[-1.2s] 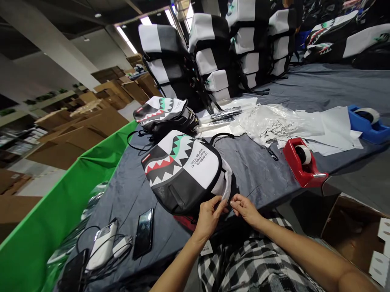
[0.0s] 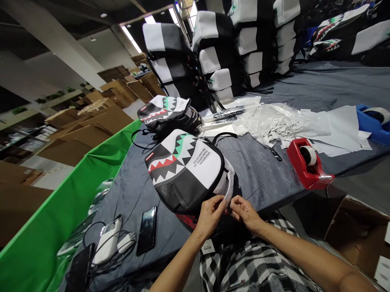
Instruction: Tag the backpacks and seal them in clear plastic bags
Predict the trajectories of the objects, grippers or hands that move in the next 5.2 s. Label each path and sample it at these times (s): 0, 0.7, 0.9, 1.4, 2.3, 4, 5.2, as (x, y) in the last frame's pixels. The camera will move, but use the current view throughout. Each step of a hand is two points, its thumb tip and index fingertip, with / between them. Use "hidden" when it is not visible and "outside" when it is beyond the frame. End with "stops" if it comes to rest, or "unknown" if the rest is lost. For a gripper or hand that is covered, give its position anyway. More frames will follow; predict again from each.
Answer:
black and white shark-mouth backpack: (189, 173) (189, 172) (190, 172) (187, 173) (187, 173) (208, 185) (206, 177)
left hand: (229, 200)/(230, 203) (229, 199)/(231, 204) (227, 200)/(233, 201) (226, 202)/(226, 190) (206, 209)/(213, 206) (185, 221)/(197, 207) (220, 237)/(220, 233)
right hand: (232, 203)/(233, 208) (227, 202)/(227, 202) (223, 200)/(225, 198) (233, 207)/(230, 206) (217, 202)/(228, 200) (201, 255)/(218, 257) (250, 236)/(237, 238)

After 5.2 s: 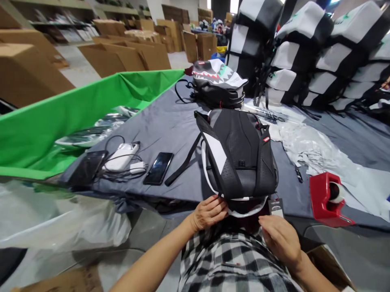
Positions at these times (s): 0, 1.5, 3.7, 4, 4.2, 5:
black and white shark-mouth backpack: (238, 158) (231, 161) (225, 142) (233, 149) (230, 151) (229, 148)
left hand: (225, 213)/(228, 210) (185, 174)/(192, 169) (184, 84)/(184, 94) (228, 113)/(222, 114) (227, 119)/(224, 115) (254, 135)/(257, 137)
right hand: (264, 227)/(257, 222) (248, 182)/(244, 183) (207, 125)/(208, 127) (234, 183)/(232, 186) (259, 146)/(259, 151) (270, 129)/(273, 130)

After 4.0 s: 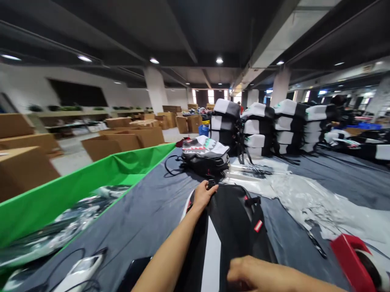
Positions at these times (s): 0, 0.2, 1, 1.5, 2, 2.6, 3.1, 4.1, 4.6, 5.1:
black and white shark-mouth backpack: (229, 237) (226, 236) (224, 234) (232, 257) (226, 249) (217, 233) (223, 259) (224, 243) (225, 232) (222, 253)
left hand: (216, 188)/(210, 190) (216, 192)/(213, 188) (248, 203)/(252, 204) (244, 201)/(248, 201) (244, 265)/(237, 287) (210, 199)/(205, 188) (214, 218)/(210, 209) (225, 221)/(220, 207) (224, 215)/(222, 205) (219, 217)/(223, 219)
right hand: outside (257, 222)/(259, 228) (260, 207)/(263, 207) (244, 186)/(247, 183) (222, 204)/(224, 193) (220, 199)/(224, 187) (227, 216)/(231, 206) (237, 194)/(232, 186) (234, 193)/(230, 187) (221, 256)/(221, 255)

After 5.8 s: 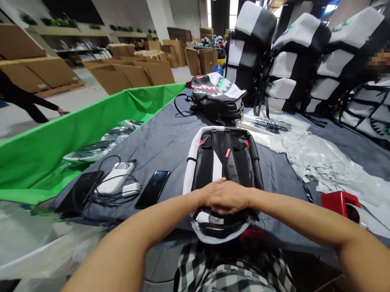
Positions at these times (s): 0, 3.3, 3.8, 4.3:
black and white shark-mouth backpack: (224, 177) (216, 184) stops
red hang tag: (251, 238) hidden (231, 272) (228, 289)
small translucent plastic bag: hidden outside (264, 246) (272, 260)
right hand: (216, 204)/(216, 202) (378, 260)/(387, 269) unknown

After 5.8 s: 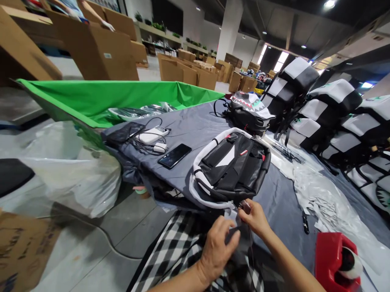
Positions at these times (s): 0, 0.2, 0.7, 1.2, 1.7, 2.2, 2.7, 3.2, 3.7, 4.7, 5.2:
red hang tag: hidden (239, 236) (240, 233) (240, 234) (235, 235) (235, 232) (235, 232) (235, 232) (235, 235) (233, 244) hidden
small translucent plastic bag: (239, 227) (238, 229) (242, 228) (240, 228) (235, 226) (235, 225) (235, 223) (236, 227) (238, 234) (236, 239) (242, 234)
left hand: (237, 230)/(236, 229) (229, 208)/(230, 208) (234, 207)/(232, 204) unknown
right hand: (239, 210)/(243, 213) (241, 211)/(243, 212) (242, 205)/(245, 210) (239, 200)/(239, 208) (237, 217)/(232, 213) (240, 203)/(238, 207) (235, 214)/(234, 209) (240, 206)/(238, 213) (239, 202)/(239, 211) outside unknown

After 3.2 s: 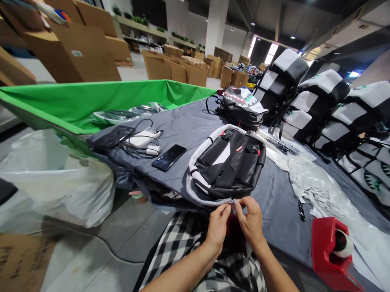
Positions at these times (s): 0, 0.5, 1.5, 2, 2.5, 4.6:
red hang tag: (235, 227) (235, 230) (233, 238) hidden hidden hidden
small translucent plastic bag: (235, 222) (237, 228) (236, 233) (241, 228) (242, 225) hidden
right hand: (237, 201)/(237, 208) (236, 198)/(237, 206) (378, 282)/(369, 289) unknown

